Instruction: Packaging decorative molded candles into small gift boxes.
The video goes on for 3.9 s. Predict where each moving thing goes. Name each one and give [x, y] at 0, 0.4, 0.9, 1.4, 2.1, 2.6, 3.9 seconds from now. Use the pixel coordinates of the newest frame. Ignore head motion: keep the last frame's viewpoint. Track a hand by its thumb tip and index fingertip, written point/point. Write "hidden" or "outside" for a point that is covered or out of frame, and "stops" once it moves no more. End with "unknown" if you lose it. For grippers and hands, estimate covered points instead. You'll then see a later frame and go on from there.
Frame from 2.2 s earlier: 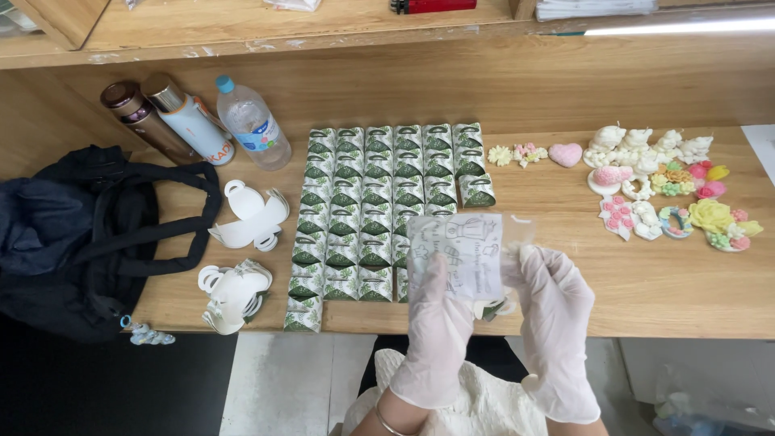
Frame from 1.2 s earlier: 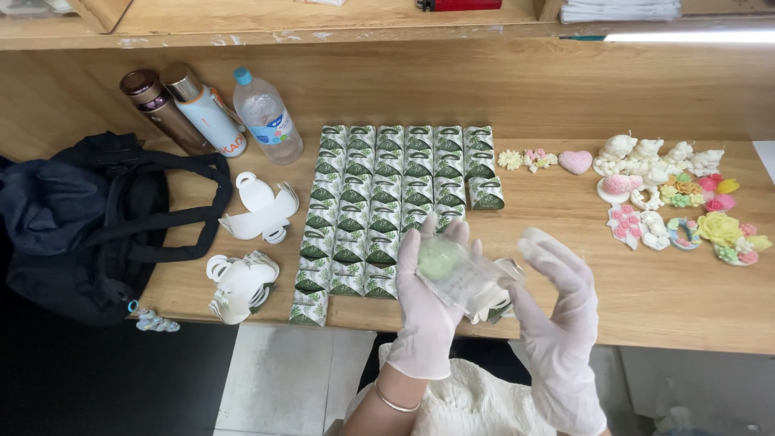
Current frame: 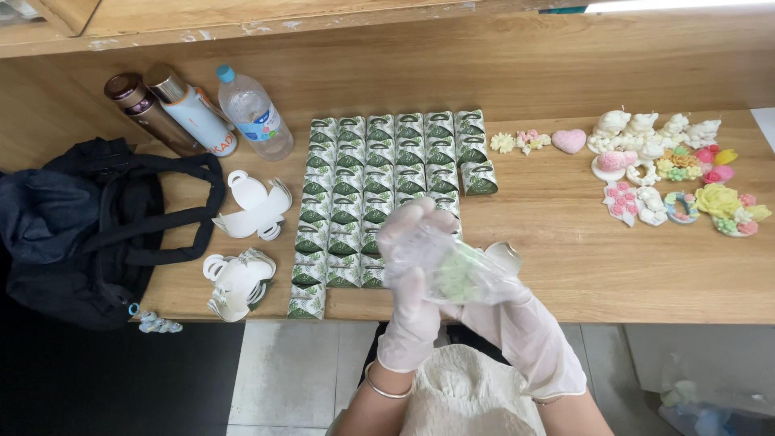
green leaf-shaped candle: [460, 274] [494, 245] [491, 261] [490, 261] [464, 257] [476, 261] [488, 250]
clear printed plastic bag: [454, 269] [388, 269] [438, 272] [452, 276] [442, 278] [447, 280] [449, 278]
left hand: [422, 274]/[420, 212] [346, 237]/[361, 200] [478, 293]/[470, 221] [500, 297]/[481, 227] [486, 273]/[449, 235] [493, 284]/[455, 243] [498, 284]/[456, 240]
right hand: [506, 285]/[459, 256] [531, 231]/[486, 223] [534, 244]/[489, 240] [524, 228]/[513, 221] [472, 258]/[484, 250] [496, 240]/[490, 246] [517, 256]/[502, 215]

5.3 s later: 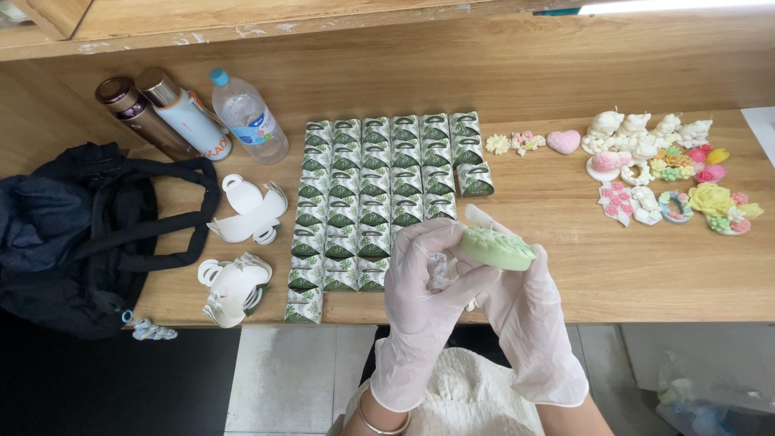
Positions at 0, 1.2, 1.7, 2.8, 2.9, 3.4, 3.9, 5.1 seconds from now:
green leaf-shaped candle: [495, 248] [501, 249] [514, 258] [520, 250] [517, 251] [529, 257] [520, 257] [491, 257]
clear printed plastic bag: [443, 271] [460, 277] [469, 295] [476, 307] [474, 308] [476, 305] [477, 302] [461, 310]
left hand: [498, 272]/[456, 232] [522, 292]/[471, 218] [492, 299]/[485, 223] [483, 262]/[489, 242] [479, 262]/[483, 240] [506, 286]/[503, 242] [510, 284]/[500, 246] [455, 243]/[475, 248]
right hand: [541, 250]/[479, 216] [531, 273]/[514, 214] [552, 269]/[563, 224] [526, 266]/[529, 208] [515, 269]/[527, 209] [498, 283]/[560, 235] [494, 277]/[558, 241] [501, 290]/[493, 237]

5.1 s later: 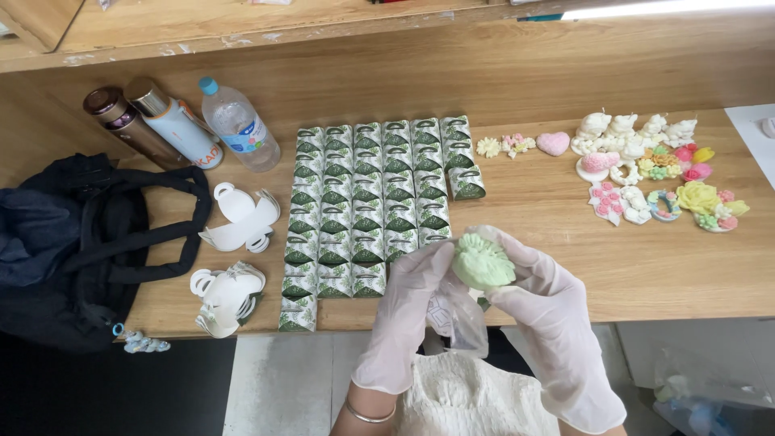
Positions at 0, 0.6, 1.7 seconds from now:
green leaf-shaped candle: [482, 262] [492, 252] [524, 251]
clear printed plastic bag: [453, 315] [471, 331] [471, 336]
left hand: [447, 248]/[466, 253] [485, 274]/[483, 230] [494, 295]/[498, 264]
right hand: [491, 295]/[484, 242] [487, 287]/[528, 239] [549, 253]/[528, 239]

